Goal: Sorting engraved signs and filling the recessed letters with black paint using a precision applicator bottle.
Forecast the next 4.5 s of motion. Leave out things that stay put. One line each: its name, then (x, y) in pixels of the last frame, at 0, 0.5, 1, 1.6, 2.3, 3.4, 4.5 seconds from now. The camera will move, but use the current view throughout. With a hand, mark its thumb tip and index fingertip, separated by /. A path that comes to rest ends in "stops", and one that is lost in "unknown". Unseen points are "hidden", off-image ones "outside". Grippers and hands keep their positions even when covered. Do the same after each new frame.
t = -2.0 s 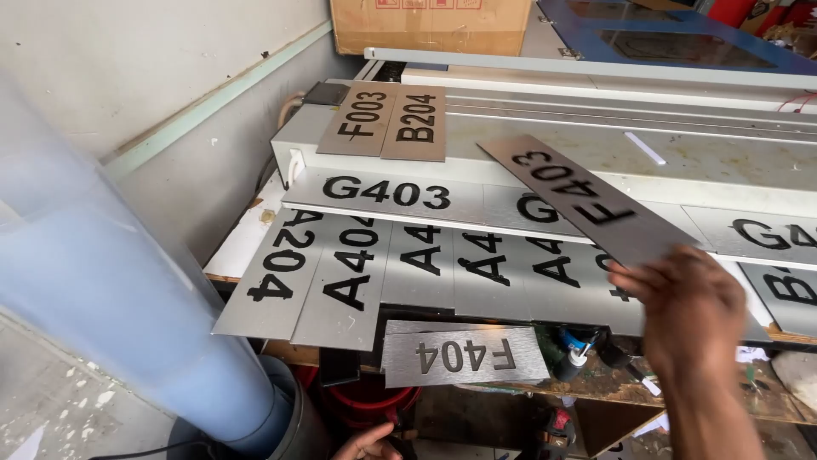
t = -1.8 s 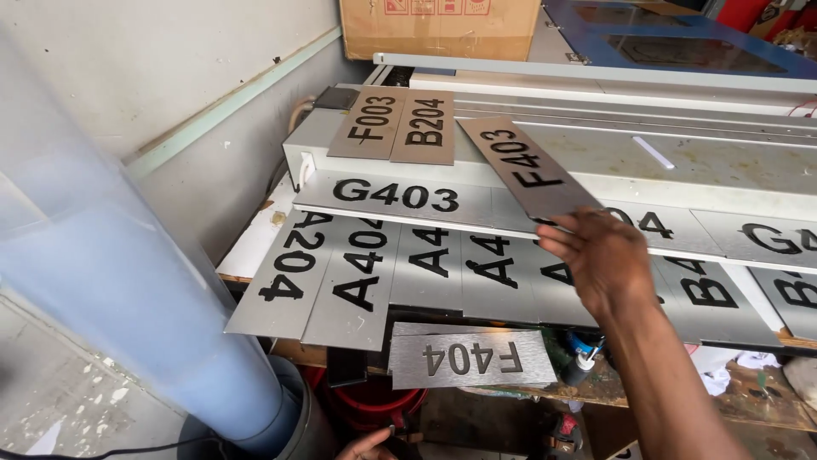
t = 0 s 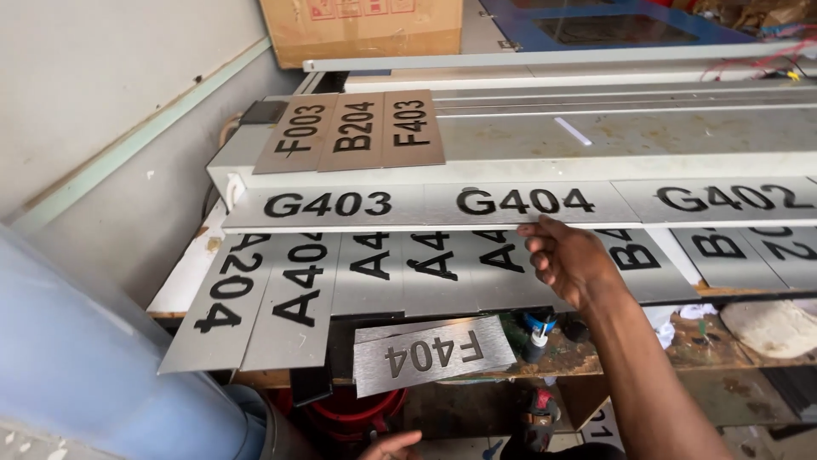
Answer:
G404 metal sign: (523, 202) (523, 202) (523, 202) (529, 199) (539, 214) (556, 315) (519, 445)
right hand: (542, 217)/(522, 231) (552, 216)/(535, 230) (594, 227)/(580, 230) (608, 221)/(588, 223) (606, 231)/(584, 244) (643, 367)/(620, 418) outside

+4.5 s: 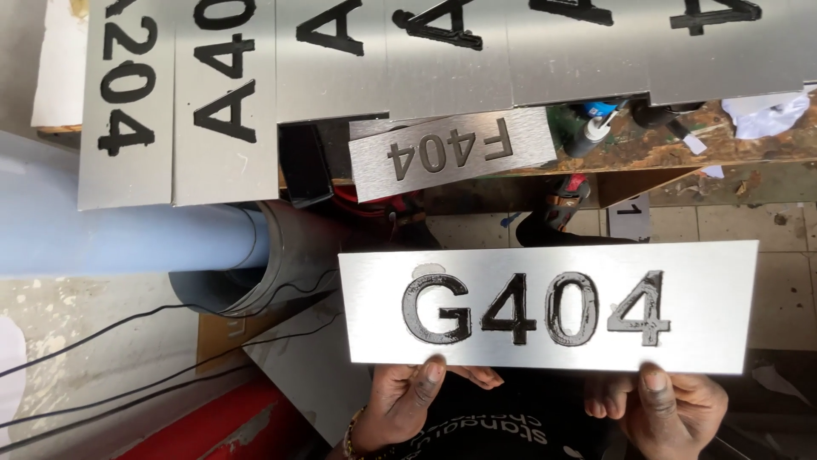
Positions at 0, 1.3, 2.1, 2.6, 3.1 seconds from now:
G404 metal sign: (539, 308) (546, 306) (539, 302) (532, 291) (502, 277)
left hand: (439, 367)/(483, 376) (437, 367)/(485, 374) (435, 366)/(484, 368) (433, 352)/(474, 362) (424, 328)/(465, 342)
right hand: (652, 379)/(630, 382) (669, 355)/(655, 398) (658, 351)/(640, 403) (651, 343)/(646, 377) unknown

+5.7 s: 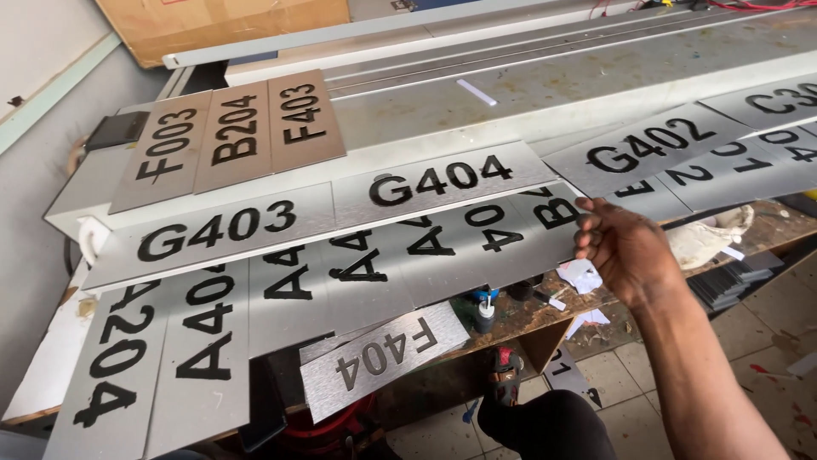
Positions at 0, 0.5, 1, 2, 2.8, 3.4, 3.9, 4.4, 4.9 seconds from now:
G402 metal sign: (651, 146) (665, 150) (690, 281) (653, 433) (658, 458) (653, 455) outside outside outside
right hand: (599, 202)/(581, 203) (628, 194)/(620, 201) (626, 387)/(606, 417) outside outside outside outside outside outside

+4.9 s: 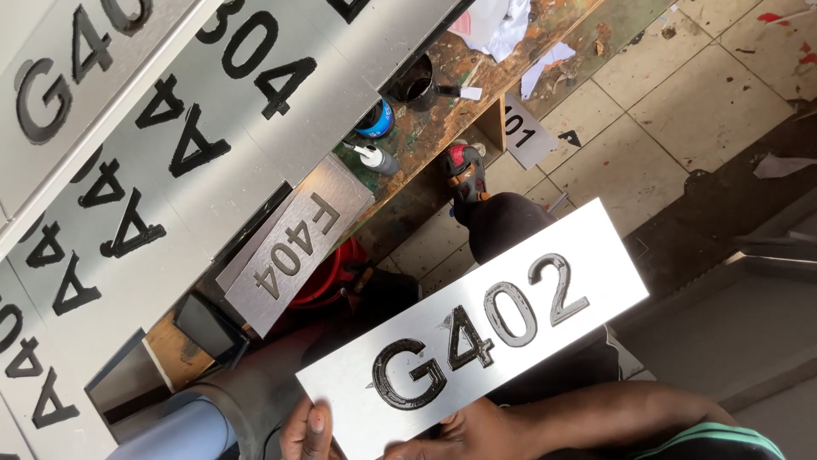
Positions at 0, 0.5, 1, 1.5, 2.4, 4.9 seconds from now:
G402 metal sign: (477, 332) (469, 335) (480, 336) (488, 340) (491, 339) outside
left hand: (326, 410)/(317, 443) (324, 422)/(309, 453) (317, 409)/(342, 394) (324, 397)/(337, 408) (323, 394)/(346, 366) (370, 321)/(390, 297)
right hand: (392, 455)/(363, 421) (390, 456)/(356, 417) (382, 454)/(350, 431) (386, 454)/(349, 409) (386, 451)/(352, 407) outside

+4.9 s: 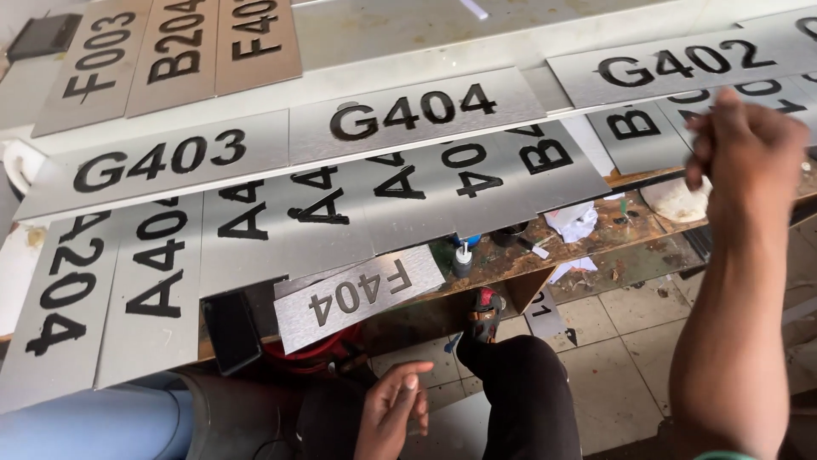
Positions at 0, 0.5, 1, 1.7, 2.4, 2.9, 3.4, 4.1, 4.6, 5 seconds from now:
small gray squeeze bottle: (461, 266) (461, 266) (455, 302) (451, 328) (486, 314) (464, 318) (472, 318) (474, 321) (472, 328) (470, 327)
white needle-tip cap: (463, 254) (463, 254) (462, 287) (462, 315) (498, 299) (469, 307) (478, 307) (487, 298) (490, 261) (486, 260)
left hand: (414, 377)/(433, 367) (439, 352)/(447, 342) (459, 317)/(443, 286) (461, 341)/(452, 342) (503, 328)/(499, 316) (478, 325)/(465, 305) (484, 326)/(477, 312) (466, 311)/(482, 335) (462, 335)/(485, 321) (462, 333)/(478, 318)
right hand: (718, 94)/(680, 141) (454, 266)/(476, 251) (456, 302)/(469, 294) (439, 314)/(466, 324) (496, 313)/(506, 307) (474, 321)/(465, 296) (480, 320)/(461, 301) (485, 316)/(471, 297) (487, 277)/(497, 268) (496, 263)/(506, 251)

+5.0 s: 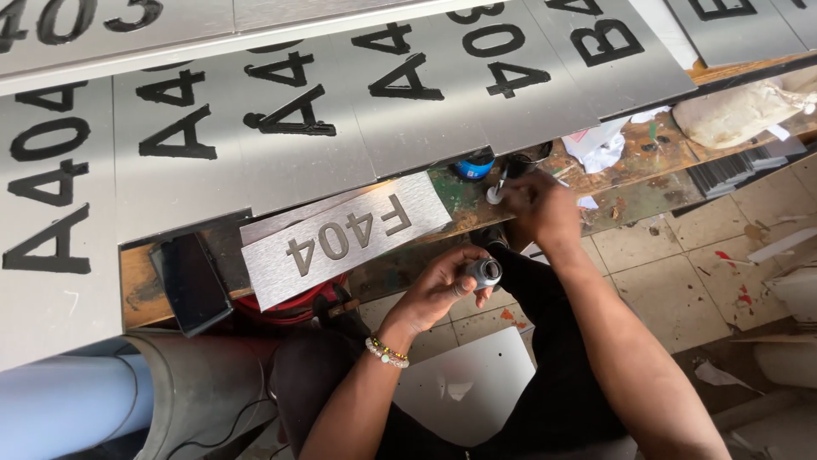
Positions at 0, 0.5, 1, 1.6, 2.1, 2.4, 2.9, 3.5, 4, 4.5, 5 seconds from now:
small gray squeeze bottle: (480, 272) (476, 271) (444, 299) (436, 289) (444, 281) (449, 279) (476, 284) (479, 276) (479, 281) (471, 275) (486, 259)
open black paint jar: (525, 161) (554, 155) (514, 294) (492, 295) (489, 298) (490, 298) (490, 300) (492, 297) (495, 297) (502, 294) (536, 280)
left hand: (474, 280)/(490, 261) (469, 279)/(485, 261) (443, 316)/(458, 285) (453, 310)/(446, 273) (457, 298)/(441, 266) (457, 297)/(446, 260) (478, 303)/(472, 247) (485, 291)/(479, 249) (485, 287)/(483, 258) (470, 288)/(462, 267) (491, 270)/(491, 241)
right hand: (505, 198)/(516, 184) (525, 169)/(563, 146) (489, 309)/(532, 275) (476, 314)/(498, 272) (475, 312)/(492, 271) (474, 312)/(492, 272) (474, 317)/(486, 273) (472, 316)/(488, 273) (474, 318)/(489, 272) (483, 315)/(501, 271) (510, 301)/(543, 264)

